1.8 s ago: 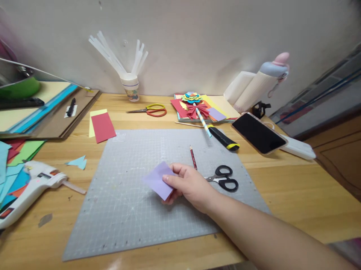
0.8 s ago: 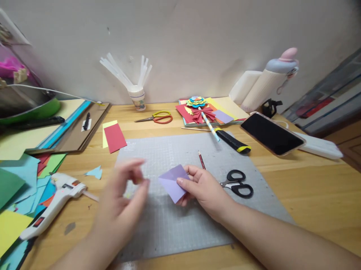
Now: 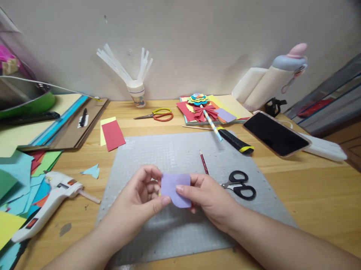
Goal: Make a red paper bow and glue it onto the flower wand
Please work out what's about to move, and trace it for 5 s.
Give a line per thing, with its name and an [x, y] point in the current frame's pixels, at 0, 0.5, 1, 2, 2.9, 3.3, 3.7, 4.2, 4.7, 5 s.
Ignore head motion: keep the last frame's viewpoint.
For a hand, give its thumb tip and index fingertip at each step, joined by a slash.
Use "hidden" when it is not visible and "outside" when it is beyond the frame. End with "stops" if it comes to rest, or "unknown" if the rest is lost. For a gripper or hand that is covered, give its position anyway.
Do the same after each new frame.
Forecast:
small purple paper square: [176, 189] [178, 191] [176, 195] [176, 198] [177, 191] stops
left hand: [171, 194]/[163, 181] [173, 191]/[173, 195] [174, 198]/[167, 202] [174, 203]/[163, 204] [172, 192]/[168, 197] [171, 192]/[166, 196] [172, 193]/[165, 196] stops
right hand: [174, 187]/[174, 194] [173, 190]/[173, 195] [173, 193]/[175, 206] [170, 198]/[173, 208] [173, 192]/[173, 200] [172, 191]/[170, 200] [172, 193]/[171, 201] stops

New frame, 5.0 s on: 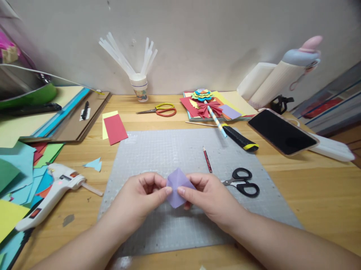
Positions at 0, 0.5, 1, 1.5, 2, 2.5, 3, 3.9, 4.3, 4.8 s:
small purple paper square: [179, 187] [179, 188] [179, 189] [180, 189] [183, 192] [182, 199] [185, 193] [185, 193] [180, 202] [178, 200]
left hand: [176, 189]/[169, 192] [175, 190]/[168, 192] [176, 191]/[168, 193] [176, 191]/[169, 195] [178, 192]/[168, 201] [175, 193]/[163, 206] [174, 189]/[166, 209] [178, 195]/[163, 214] [175, 191]/[168, 203] [172, 198]/[172, 205]
right hand: [174, 189]/[174, 195] [177, 186]/[176, 197] [176, 187]/[176, 198] [174, 193]/[173, 194] [177, 196]/[184, 200] [177, 203]/[186, 205] [177, 195]/[180, 196] [179, 193]/[182, 196] [175, 203]/[178, 202] [183, 199]/[178, 200]

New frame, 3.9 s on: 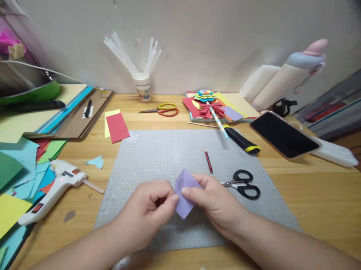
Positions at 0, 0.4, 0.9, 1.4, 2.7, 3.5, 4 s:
small purple paper square: [186, 193] [181, 201] [179, 199] [182, 205] [183, 205] [181, 184] [184, 184]
left hand: [179, 194]/[163, 212] [176, 190]/[169, 202] [172, 197]/[173, 204] [173, 203]/[179, 214] [160, 198]/[157, 208] [165, 177]/[169, 167] [168, 187]/[180, 192]
right hand: [180, 192]/[183, 195] [176, 203]/[179, 201] [184, 199]/[179, 199] [191, 198]/[189, 201] [196, 189]/[195, 199] [181, 177]/[183, 185] [185, 172]/[181, 179]

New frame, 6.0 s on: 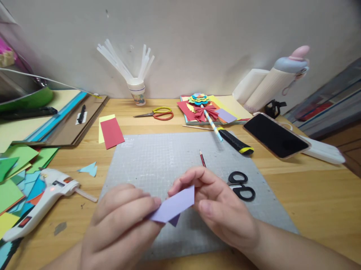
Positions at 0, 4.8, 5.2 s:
small purple paper square: [174, 206] [181, 184] [176, 187]
right hand: [194, 203]/[184, 184] [178, 177]/[176, 181] [176, 181]/[172, 190]

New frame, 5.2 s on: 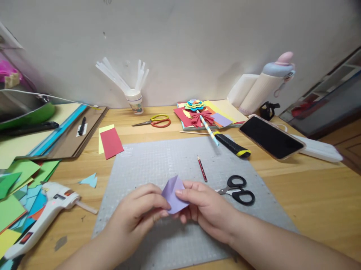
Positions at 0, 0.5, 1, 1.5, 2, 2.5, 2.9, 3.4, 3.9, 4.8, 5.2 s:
small purple paper square: [175, 195] [173, 193] [177, 198] [177, 197] [176, 201] [174, 202] [174, 203] [175, 204] [176, 206] [176, 216] [177, 205]
left hand: [165, 210]/[171, 212] [168, 196]/[163, 186] [171, 196]/[167, 208] [171, 199]/[169, 206] [170, 198]/[164, 208] [171, 196]/[165, 207] [171, 196]/[163, 208] [172, 200]/[162, 210] [174, 203]/[165, 210] [168, 200]/[158, 211] [169, 198]/[161, 216]
right hand: [174, 189]/[170, 198] [170, 195]/[164, 191] [168, 201]/[170, 208] [170, 195]/[168, 200] [171, 195]/[174, 204] [171, 196]/[173, 206] [169, 199]/[174, 207] [168, 203]/[174, 209] [169, 206]/[172, 211] [170, 218]/[174, 220] [171, 207]/[173, 207]

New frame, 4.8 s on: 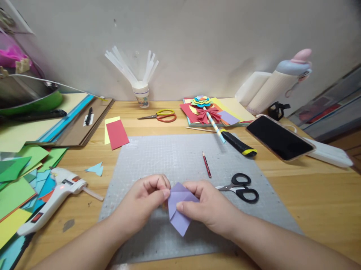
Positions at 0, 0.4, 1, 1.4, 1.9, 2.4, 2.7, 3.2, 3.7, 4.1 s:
small purple paper square: [181, 207] [183, 197] [183, 197] [184, 195] [180, 206] [178, 206] [177, 202] [179, 208] [182, 205] [175, 205]
left hand: [174, 191]/[164, 201] [175, 189]/[166, 206] [174, 191]/[162, 206] [174, 190]/[170, 204] [172, 194]/[162, 201] [173, 194]/[169, 202] [172, 201]/[173, 206] [173, 210]/[175, 221] [167, 198]/[165, 210] [169, 208]/[168, 217]
right hand: [175, 209]/[179, 210] [177, 198]/[177, 198] [176, 195]/[178, 196] [178, 191]/[179, 192] [175, 206]/[181, 207] [176, 205]/[188, 208] [182, 200]/[179, 205] [186, 210]/[181, 215] [193, 189]/[188, 184] [180, 207]/[180, 213]

